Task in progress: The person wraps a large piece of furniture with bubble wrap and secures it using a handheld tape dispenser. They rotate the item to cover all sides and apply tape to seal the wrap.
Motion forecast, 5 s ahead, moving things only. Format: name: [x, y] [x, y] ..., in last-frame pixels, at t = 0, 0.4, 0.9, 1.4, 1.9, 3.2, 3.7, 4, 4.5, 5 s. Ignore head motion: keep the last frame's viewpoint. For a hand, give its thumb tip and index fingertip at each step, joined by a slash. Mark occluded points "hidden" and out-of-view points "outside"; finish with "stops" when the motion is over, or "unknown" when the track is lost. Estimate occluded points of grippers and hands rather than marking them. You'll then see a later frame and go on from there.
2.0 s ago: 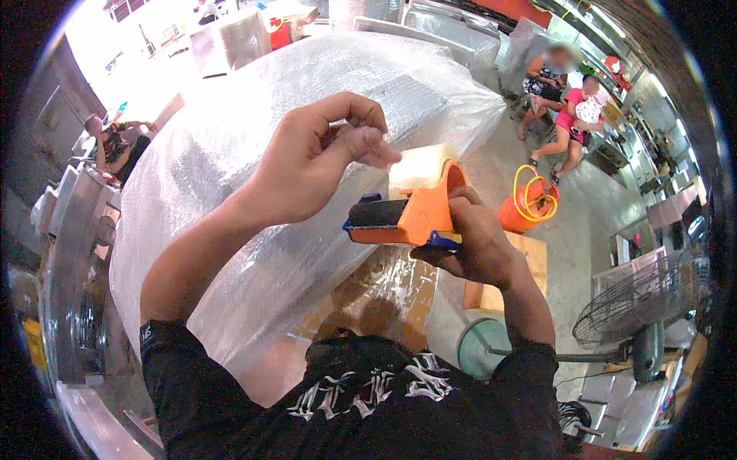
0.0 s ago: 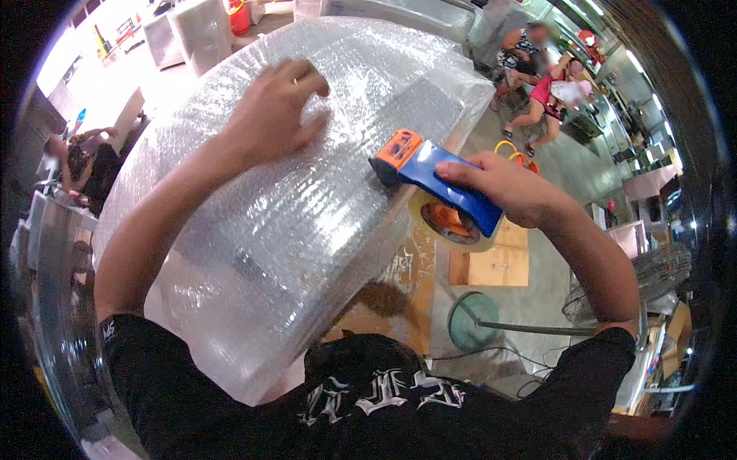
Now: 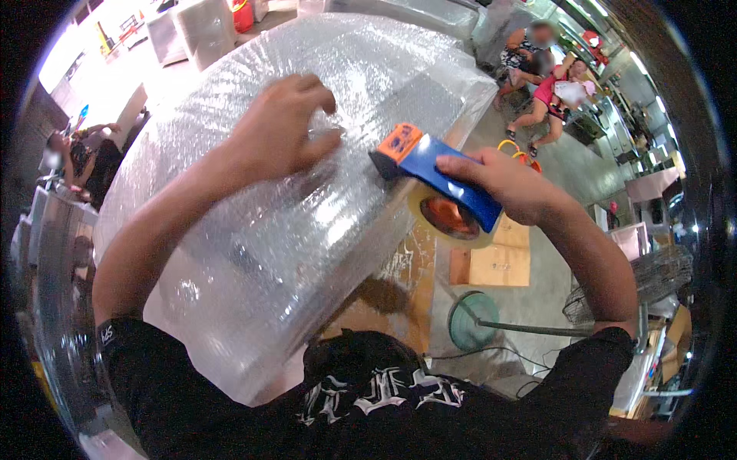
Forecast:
blue and orange tape dispenser: [438, 184] [436, 181] [429, 181] [435, 180] [435, 187] [447, 223] [397, 235] [392, 261] [404, 297] [422, 310]
left hand: [331, 141]/[328, 102] [366, 208]/[333, 143] [295, 73]/[287, 62] [282, 84]/[271, 69] [369, 199]/[345, 154] [341, 144]/[322, 146] [402, 241]/[402, 196] [381, 251]/[382, 204] [356, 254]/[366, 230] [429, 314]/[416, 291]
right hand: [437, 160]/[442, 193] [439, 161]/[440, 189] [427, 159]/[434, 188] [441, 165]/[442, 193] [439, 168]/[437, 195] [459, 220]/[445, 235] [397, 230]/[391, 238] [396, 259]/[394, 262] [405, 294]/[415, 290] [428, 336]/[425, 305]

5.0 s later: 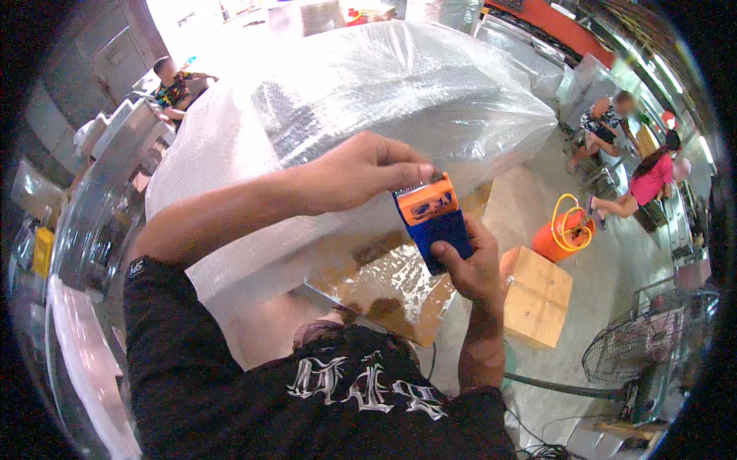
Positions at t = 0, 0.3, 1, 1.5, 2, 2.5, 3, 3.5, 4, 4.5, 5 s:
blue and orange tape dispenser: [433, 221] [398, 152] [395, 143] [395, 153] [389, 150] [394, 159] [391, 166] [397, 166] [404, 198] [393, 237] [407, 267]
left hand: [431, 177]/[429, 182] [336, 32]/[334, 40] [336, 104]/[353, 66] [305, 126]/[328, 76] [313, 112]/[309, 101] [319, 120]/[320, 109] [335, 173]/[321, 132] [334, 145]/[325, 141] [334, 129]/[321, 129] [361, 211]/[385, 182] [353, 224]/[372, 194]
right hand: [431, 244]/[438, 227] [400, 156]/[405, 171] [381, 123]/[412, 169] [377, 134]/[401, 180] [380, 132]/[399, 174] [390, 140]/[406, 180] [388, 142]/[405, 181] [391, 138]/[403, 172] [410, 182]/[410, 208] [384, 215]/[389, 235] [389, 259]/[414, 256]

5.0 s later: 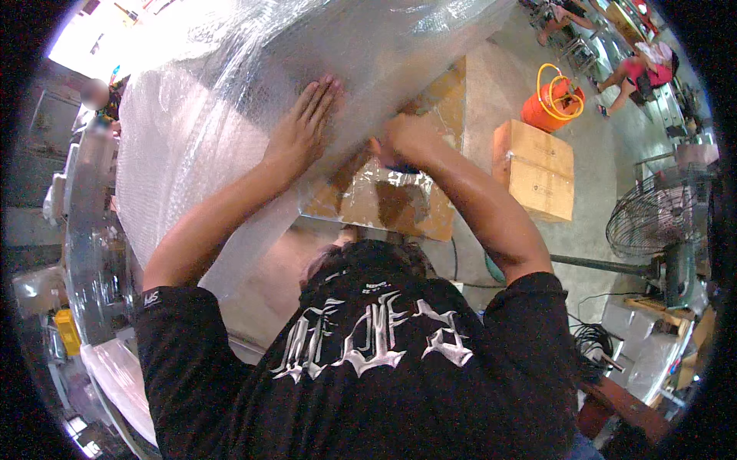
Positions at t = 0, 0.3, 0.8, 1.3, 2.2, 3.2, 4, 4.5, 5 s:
blue and orange tape dispenser: [394, 161] [417, 190] [508, 9] outside outside outside outside outside outside
left hand: [318, 135]/[328, 96] [325, 147]/[330, 111] outside outside outside outside outside outside outside
right hand: [371, 158]/[398, 148] [407, 185]/[422, 191] [494, 43]/[488, 33] outside outside outside outside outside outside

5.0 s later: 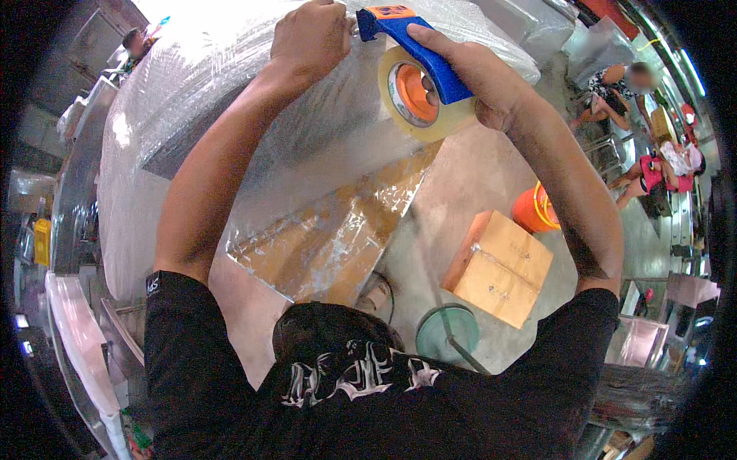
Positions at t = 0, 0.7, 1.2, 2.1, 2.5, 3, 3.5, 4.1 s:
blue and orange tape dispenser: [417, 69] [384, 122] [391, 195] [331, 285] [259, 266] [149, 63] [85, 124] hidden
large bubble wrap sheet: [282, 103] [282, 103] [282, 103] [224, 144] [226, 144] [199, 175] [216, 175] [191, 183]
left hand: [344, 21]/[333, 23] [353, 83]/[370, 48] [356, 149]/[371, 109] [114, 265]/[113, 261] [121, 248]/[122, 249] [124, 269]/[125, 267] [103, 183]/[112, 188] [111, 177]/[115, 179]
right hand: [415, 30]/[411, 72] [376, 107]/[376, 132] [381, 183]/[399, 181] [341, 276]/[355, 276] [279, 251]/[312, 246] [156, 66]/[178, 27] [111, 198]/[116, 194] [123, 277]/[127, 284]

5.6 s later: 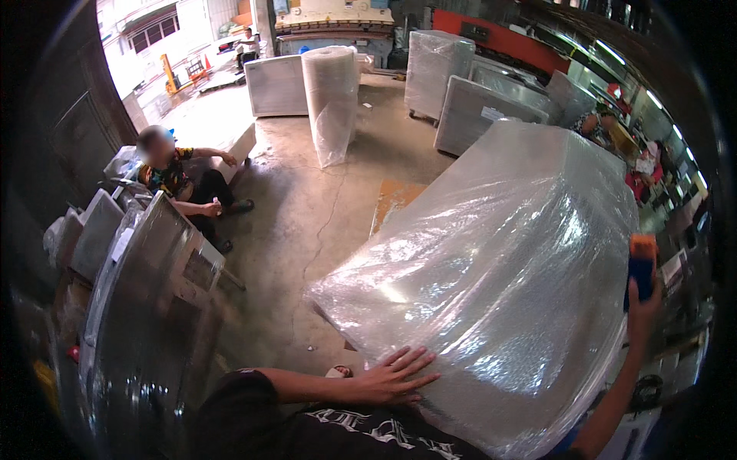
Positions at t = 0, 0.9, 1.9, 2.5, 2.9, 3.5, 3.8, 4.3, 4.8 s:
blue and orange tape dispenser: [641, 269] outside outside [437, 452] outside [447, 459] [438, 444] [417, 427] [395, 442]
left hand: [419, 398]/[439, 374] outside [511, 429]/[536, 429] [454, 438]/[481, 438] [409, 439]/[428, 423] [500, 411]/[500, 409] [502, 399]/[529, 392] [425, 408]/[447, 419] [432, 401]/[456, 413]
right hand: [635, 281]/[650, 274] outside [460, 457]/[455, 452] [441, 440]/[438, 447] outside [439, 456]/[442, 451] [433, 439]/[427, 434] [418, 419]/[406, 421] [392, 427]/[402, 434]

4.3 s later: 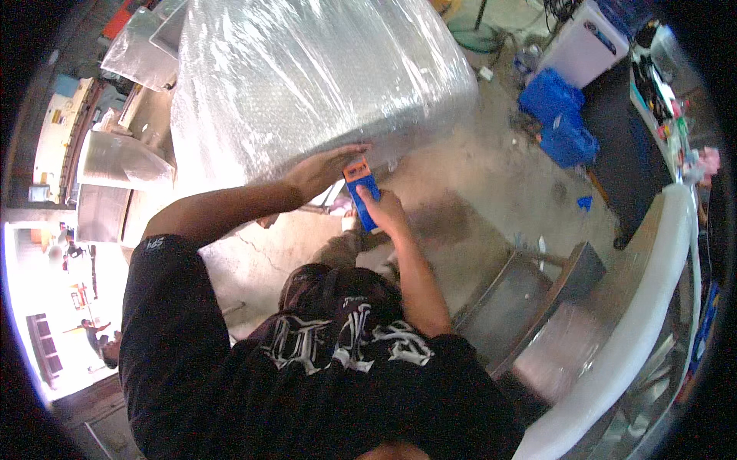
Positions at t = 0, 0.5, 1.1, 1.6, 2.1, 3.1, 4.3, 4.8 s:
blue and orange tape dispenser: [364, 193] [386, 225] [342, 224] [335, 198] [366, 225] [307, 40] outside outside
large bubble wrap sheet: [313, 92] [313, 92] [313, 92] [313, 92] [313, 92] [296, 85] [284, 85] [282, 76]
left hand: [334, 174]/[362, 157] [334, 165]/[360, 145] [255, 194]/[266, 172] [260, 205]/[266, 179] [306, 194]/[327, 173] [214, 212]/[226, 200] [237, 209]/[233, 214] [223, 201]/[240, 183]
right hand: [357, 189]/[365, 203] [369, 221]/[389, 216] [345, 221]/[351, 224] [333, 188]/[347, 194] [350, 224]/[371, 211] [317, 59]/[341, 32] outside [308, 167]/[269, 133]

